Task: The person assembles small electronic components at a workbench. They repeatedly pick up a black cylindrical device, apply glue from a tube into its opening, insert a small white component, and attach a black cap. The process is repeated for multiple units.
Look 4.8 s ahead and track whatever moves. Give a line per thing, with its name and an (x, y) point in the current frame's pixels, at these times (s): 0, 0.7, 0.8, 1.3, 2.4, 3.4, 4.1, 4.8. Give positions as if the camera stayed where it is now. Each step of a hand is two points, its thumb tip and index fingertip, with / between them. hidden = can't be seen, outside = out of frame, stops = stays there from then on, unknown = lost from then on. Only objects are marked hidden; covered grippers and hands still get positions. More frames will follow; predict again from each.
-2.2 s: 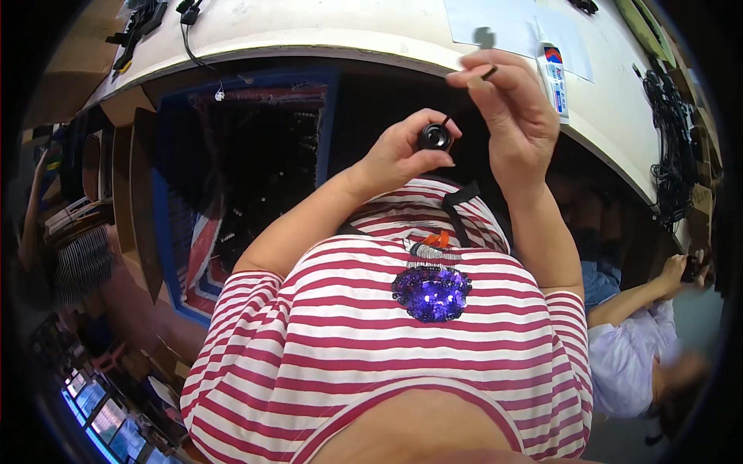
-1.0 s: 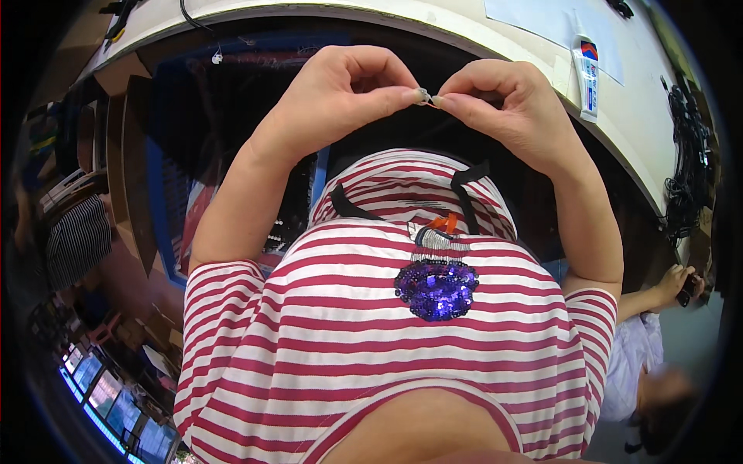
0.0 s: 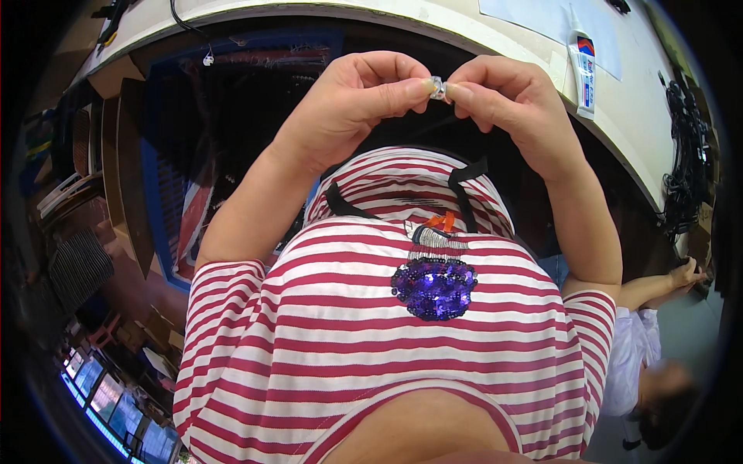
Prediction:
black gooseneck lamp with wired LED: (446, 93) (460, 88) (460, 87) (449, 74) (417, 57) (503, 60) (491, 83) (492, 83)
white glue tube: (584, 70) (584, 70) (584, 70) (584, 70) (584, 70) (548, 111) (532, 128) (536, 130)
left hand: (422, 86)/(429, 87) (440, 90)/(439, 94) (441, 86)/(442, 90) (433, 64)/(442, 72) (429, 83)/(443, 63) (545, 94)/(543, 80) (530, 118)/(528, 97) (532, 121)/(527, 101)
right hand: (458, 93)/(449, 91) (468, 90)/(467, 75) (469, 92)/(470, 78) (464, 93)/(460, 82) (477, 167)/(471, 166) (562, 96)/(558, 94) (533, 107)/(539, 123) (536, 106)/(543, 126)

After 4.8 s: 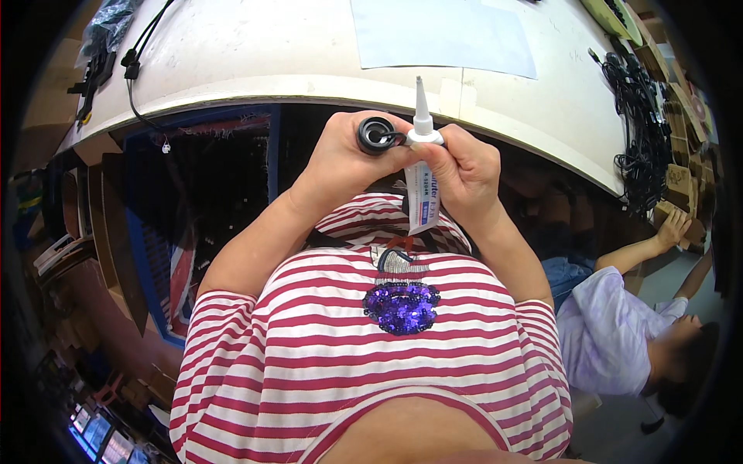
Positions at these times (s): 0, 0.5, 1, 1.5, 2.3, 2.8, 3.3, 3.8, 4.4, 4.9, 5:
black gooseneck lamp with wired LED: (376, 136) (382, 135) (372, 150) (373, 146) (378, 121) (401, 91) (396, 92) (403, 115) (292, 90) (221, 110) (233, 99)
white glue tube: (424, 168) (482, 198) (445, 201) (431, 216) (476, 100) (472, 110) stops
left hand: (419, 160)/(416, 141) (409, 175)/(411, 151) (398, 188)/(400, 164) (397, 185)/(398, 161) (404, 152)/(402, 117) (410, 120)/(419, 76) (429, 131)/(432, 78) (434, 160)/(438, 106) (317, 111)/(318, 59) (217, 134)/(244, 75) (234, 120)/(261, 73)
right hand: (418, 146)/(435, 161) (472, 141)/(461, 172) (434, 150)/(433, 180) (421, 155)/(412, 188) (477, 59)/(486, 63) (375, 186)/(372, 168) (368, 174)/(370, 174) (370, 172)/(366, 173) (355, 8)/(355, 4) outside outside

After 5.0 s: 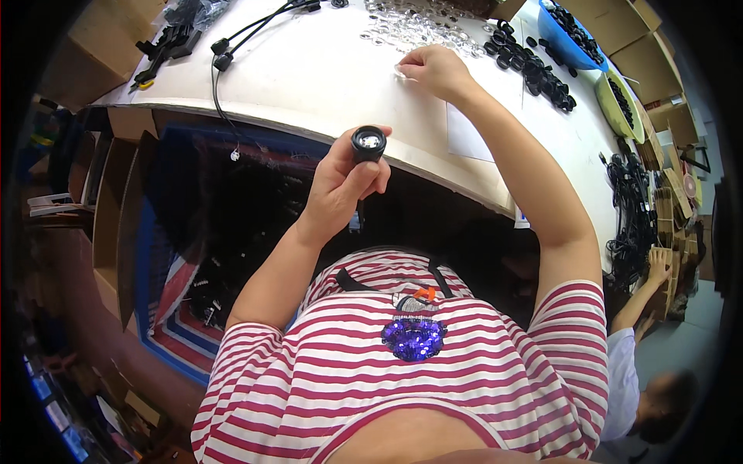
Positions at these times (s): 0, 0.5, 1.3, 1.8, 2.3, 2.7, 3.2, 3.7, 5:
black gooseneck lamp with wired LED: (368, 144) (391, 147) (454, 174) (447, 175) (445, 178) (439, 176) (457, 196) (461, 197) (478, 203)
small clear lens: (399, 72) (400, 80) (466, 170) (449, 170) (447, 174) (443, 171) hidden hidden hidden
black ring cap: hidden hidden hidden (530, 83) (476, 123) (484, 117) (473, 196) (483, 204) (503, 212)
left hand: (376, 164)/(388, 131) (388, 163)/(408, 135) (450, 190)/(458, 181) (453, 192)/(456, 177) (446, 194)/(451, 178) (436, 194)/(446, 178) (457, 213)/(462, 199) (455, 215)/(473, 193) (467, 223)/(476, 205)
right hand: (404, 70)/(404, 67) (403, 85)/(408, 75) (480, 180)/(471, 152) (530, 90)/(532, 82) (482, 108)/(482, 119) (482, 124)/(483, 107) (482, 208)/(474, 179) (488, 218)/(475, 191) (497, 236)/(504, 202)

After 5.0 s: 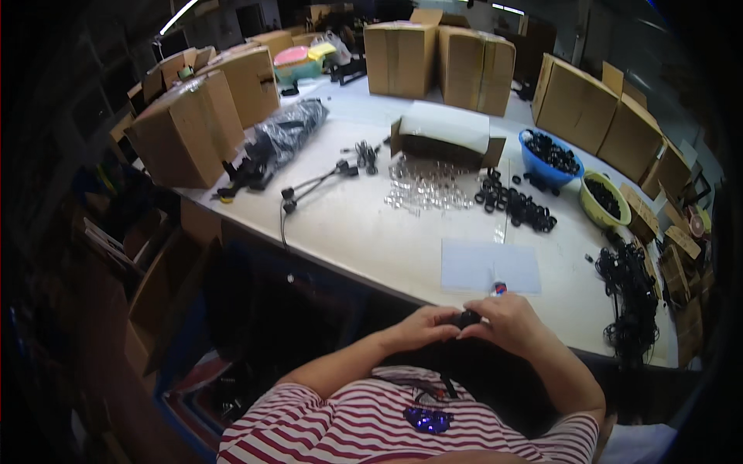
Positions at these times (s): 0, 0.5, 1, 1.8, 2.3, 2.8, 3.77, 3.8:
left hand: (454, 335)/(464, 322) (463, 337)/(469, 331) (466, 337)/(472, 326) stops
right hand: (469, 335)/(473, 311) (475, 338)/(478, 309) (478, 334)/(480, 310) (476, 330)/(480, 309) (477, 335)/(482, 312) stops

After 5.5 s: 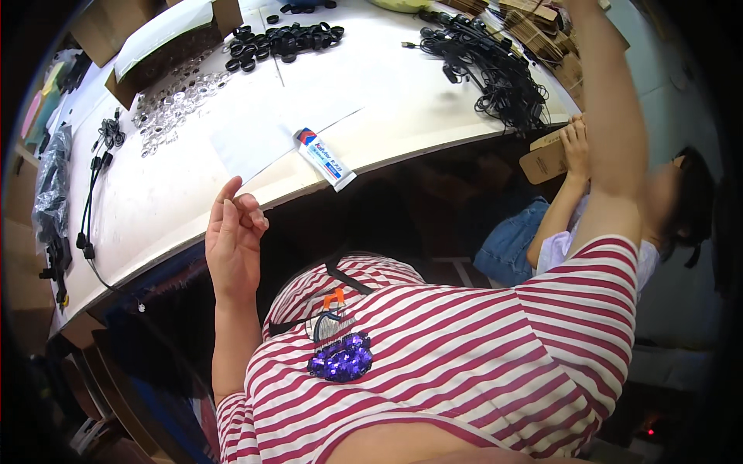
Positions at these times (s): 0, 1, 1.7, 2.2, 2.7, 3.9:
black gooseneck lamp with wired LED: (82, 240) (79, 245) (69, 321) (140, 381) (138, 324) (132, 280)
left hand: (226, 202)/(240, 178) (102, 219)/(95, 221) (85, 303)/(87, 291) (182, 316)/(177, 301) (139, 293)/(154, 237) (127, 290)/(126, 242)

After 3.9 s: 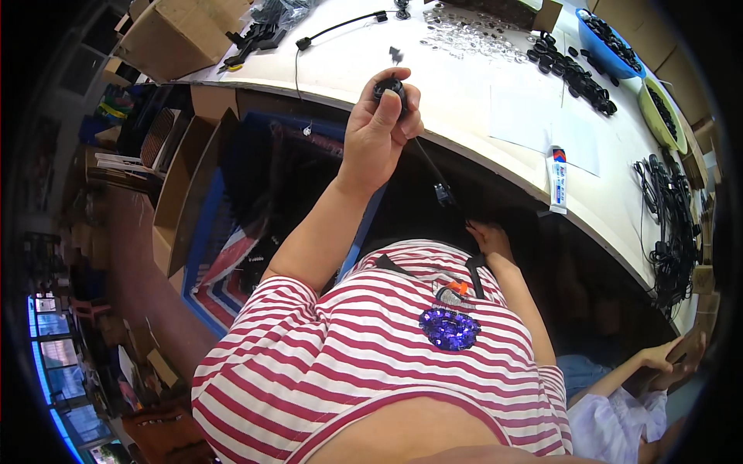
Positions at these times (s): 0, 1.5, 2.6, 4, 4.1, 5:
black gooseneck lamp with wired LED: (390, 95) (455, 175) (468, 186) (466, 176) (467, 175) (460, 170)
left hand: (385, 95)/(408, 72) (439, 171)/(439, 168) (442, 183)/(439, 180) (454, 185)/(452, 190) (454, 183)/(453, 187) (454, 170)/(458, 171)
right hand: (470, 229)/(470, 221) (450, 183)/(457, 182) (456, 188)/(454, 195) (465, 189)/(462, 182) (468, 189)/(466, 182) (467, 187)/(466, 176)

